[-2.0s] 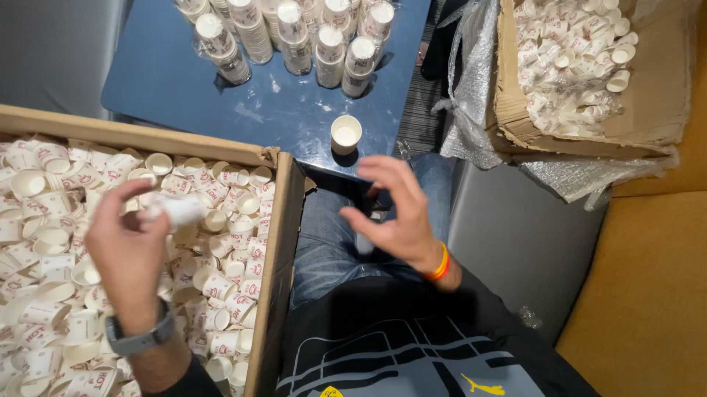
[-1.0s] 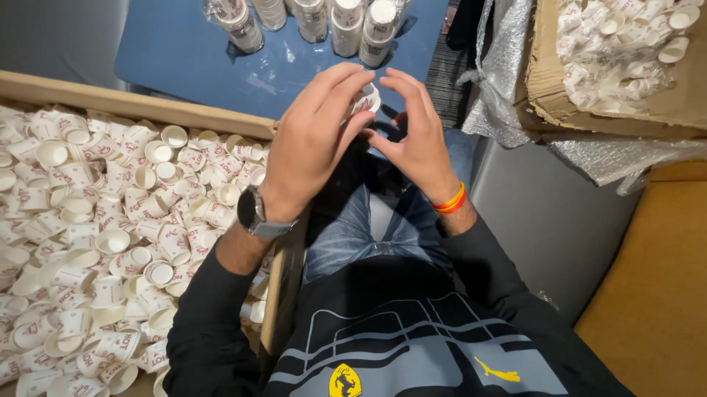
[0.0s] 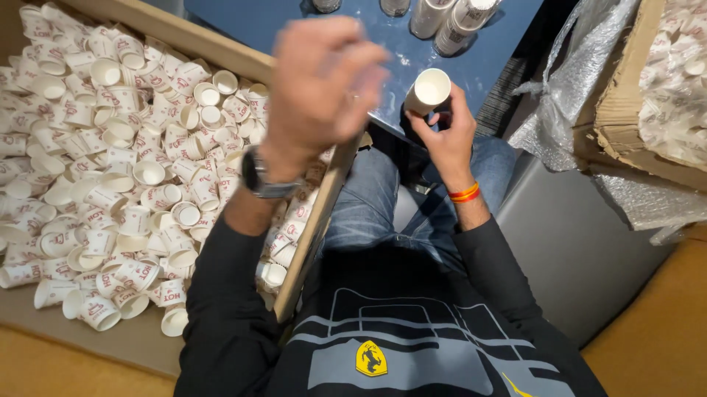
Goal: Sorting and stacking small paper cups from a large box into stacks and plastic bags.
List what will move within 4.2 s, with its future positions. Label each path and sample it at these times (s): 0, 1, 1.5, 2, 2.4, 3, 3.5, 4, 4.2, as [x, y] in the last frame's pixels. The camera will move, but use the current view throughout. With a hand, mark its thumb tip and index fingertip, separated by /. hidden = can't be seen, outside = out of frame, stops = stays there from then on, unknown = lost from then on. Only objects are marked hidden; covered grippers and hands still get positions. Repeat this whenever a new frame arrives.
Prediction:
tall stack of white paper cups: [426, 94] [432, 92] [445, 94] stops
clear plastic sleeve bag: [586, 336] [586, 336] [586, 336] [522, 344] [517, 323] [496, 169] [463, 190] [483, 205] [472, 219]
white paper cup with red print: hidden [420, 60] [449, 82] hidden hidden hidden hidden hidden hidden
left hand: [380, 74]/[376, 53] [412, 91]/[419, 72] [443, 116]/[457, 79] [443, 122]/[449, 60] [436, 118]/[446, 72] [469, 209]/[467, 156] [450, 183]/[448, 168] [487, 197]/[492, 177] [574, 282]/[585, 265]
right hand: [412, 113]/[439, 79] [413, 115]/[440, 83] [420, 123]/[444, 81] [528, 309]/[562, 310] [529, 304]/[530, 303] [495, 188]/[520, 171] [478, 192]/[499, 177] [501, 235]/[508, 211] [528, 306]/[536, 300]

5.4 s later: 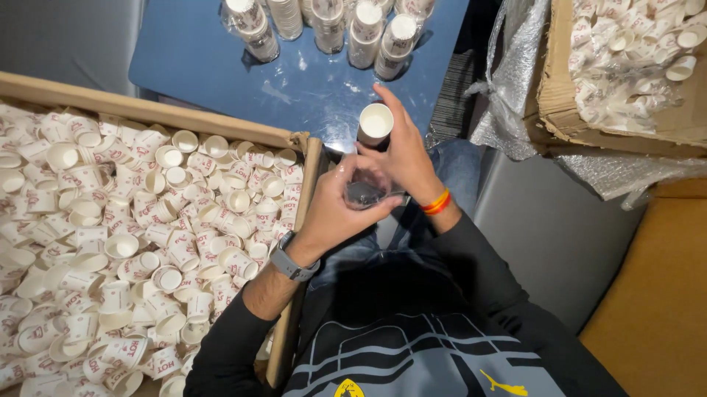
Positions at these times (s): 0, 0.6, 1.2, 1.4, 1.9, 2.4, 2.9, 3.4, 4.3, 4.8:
tall stack of white paper cups: [374, 126] [501, 182] [454, 213] [456, 193] [431, 204] [384, 192] [373, 196] [375, 203] [369, 244] [359, 245]
clear plastic sleeve bag: [366, 190] [381, 206] [372, 203] [372, 209] [370, 207] [364, 209] [371, 207] [356, 205] [368, 253] [359, 254]
left hand: [396, 202]/[377, 176] [396, 203]/[388, 174] [384, 197]/[378, 166] [383, 206]/[386, 172] [379, 205]/[386, 170] [398, 222]/[387, 174] [396, 219]/[379, 173] [394, 229]/[400, 185] [375, 201]/[398, 194] [361, 168]/[384, 185]
right hand: [354, 146]/[377, 86] [438, 213]/[497, 134] [399, 235]/[443, 178] [403, 219]/[454, 166] [383, 235]/[415, 176] [397, 254]/[385, 190] [393, 213]/[408, 185] [388, 217]/[399, 203] [372, 237]/[370, 206] [356, 258]/[341, 222]

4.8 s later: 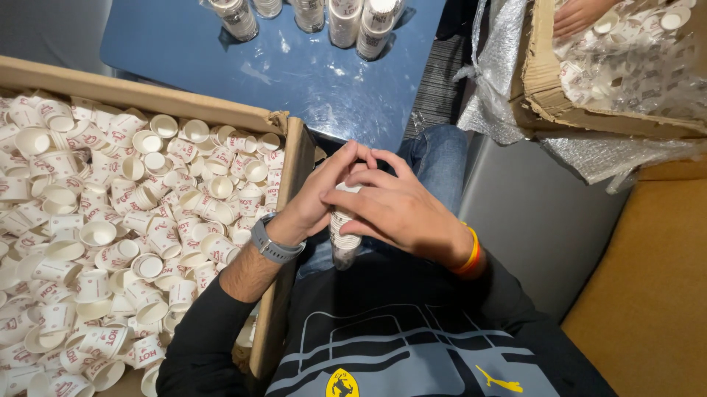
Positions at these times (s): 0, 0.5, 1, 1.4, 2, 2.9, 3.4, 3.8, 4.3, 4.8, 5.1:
tall stack of white paper cups: [346, 224] [352, 210] [336, 201] [388, 102] [286, 36] [269, 4] stops
clear plastic sleeve bag: [346, 229] [348, 215] [334, 206] [388, 105] [286, 39] [269, 7] stops
left hand: [346, 146]/[369, 164] [362, 172]/[376, 159] [342, 140]/[352, 152] [338, 143]/[334, 121] [387, 187]/[387, 178] [503, 331]/[567, 327] [385, 288]/[406, 281] [22, 154]/[15, 133] [51, 153]/[42, 137] [61, 160]/[41, 153] [31, 167]/outside
right hand: [342, 235]/[326, 198] [366, 198]/[387, 145] [364, 198]/[353, 163] [379, 122]/[399, 94] [282, 66]/[308, 56] [458, 123]/[466, 130] [428, 155]/[442, 161] [379, 236]/[393, 220] [470, 258]/[530, 154] [558, 255]/[431, 235] [366, 224]/[340, 218]

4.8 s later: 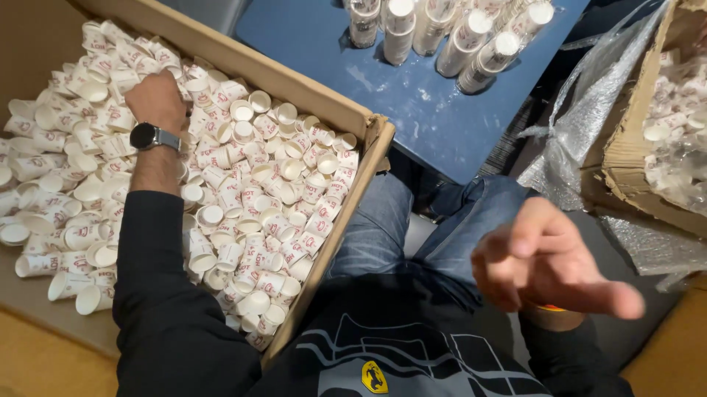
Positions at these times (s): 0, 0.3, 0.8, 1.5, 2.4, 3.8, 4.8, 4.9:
few nested paper cups: hidden [166, 76] [470, 213] [468, 191] [521, 119] [486, 124] hidden hidden
white paper cup with red print: hidden hidden hidden [484, 118] [495, 142] [495, 142] [466, 134] [469, 138]
left hand: [181, 98]/[169, 88] [180, 93]/[150, 71] [456, 234]/[475, 201] [456, 206]/[467, 178] [525, 131]/[543, 98] [480, 157]/[491, 101] [205, 114]/[191, 110] [180, 133]/[156, 127]
right hand: [645, 297]/[519, 249] [451, 227]/[419, 217] [463, 232]/[469, 185] [465, 127]/[479, 126] [485, 156]/[553, 116] [471, 143]/[504, 108] [451, 141]/[490, 116] [451, 145]/[495, 119]

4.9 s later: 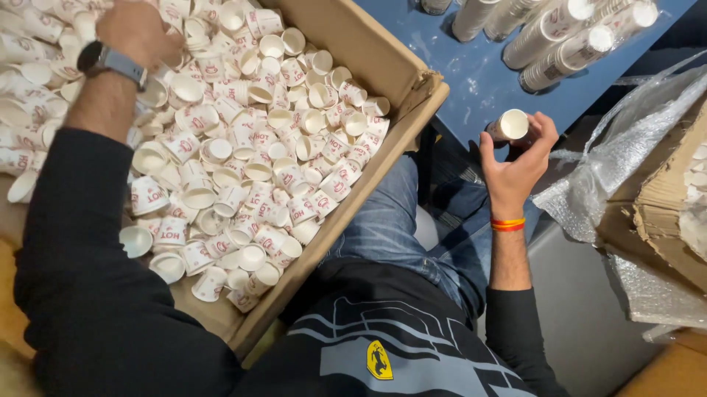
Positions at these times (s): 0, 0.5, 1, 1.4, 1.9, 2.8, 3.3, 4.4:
few nested paper cups: hidden outside [451, 163] [452, 204] [470, 186] [474, 168] [468, 172] [518, 157]
white paper cup with red print: hidden hidden [496, 188] [548, 147] [526, 125] hidden hidden hidden
left hand: [198, 48]/[174, 34] [301, 5]/outside [440, 188]/[457, 151] [447, 219]/[466, 193] [468, 189]/[472, 167] [461, 186]/[483, 154] [460, 186]/[476, 147] [462, 191]/[469, 129]
right hand: [483, 134]/[539, 114] [505, 160]/[559, 158] [472, 197]/[501, 167] [535, 150]/[557, 145] [506, 134]/[524, 137] [519, 132]/[538, 128] [455, 193]/[470, 154] [501, 165]/[528, 133]

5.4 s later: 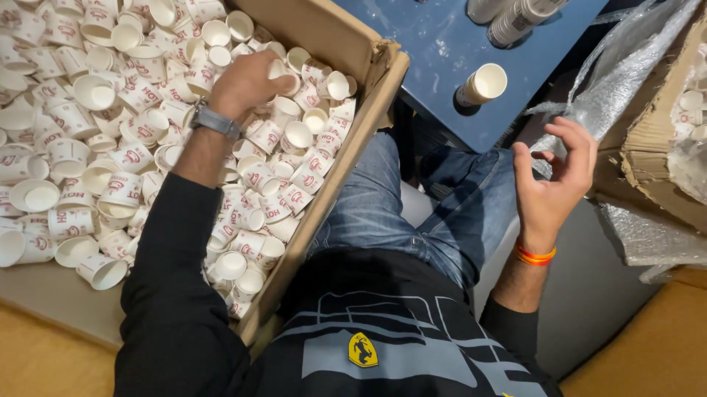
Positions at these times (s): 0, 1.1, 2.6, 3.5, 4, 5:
few nested paper cups: [283, 77] [412, 141] [427, 144] [414, 151] [414, 155] [505, 71]
white paper cup with red print: hidden hidden [528, 66] [499, 90] hidden hidden
left hand: [293, 93]/[276, 52] [409, 159]/[418, 121] [432, 163]/[434, 129] [430, 166]/[431, 131] [424, 167]/[421, 118] [311, 96]/[303, 58]
right hand: [518, 143]/[546, 133] [472, 163]/[499, 133] [512, 85]/[535, 77] [514, 93]/[538, 65] [448, 161]/[493, 103] [478, 101]/[524, 69]

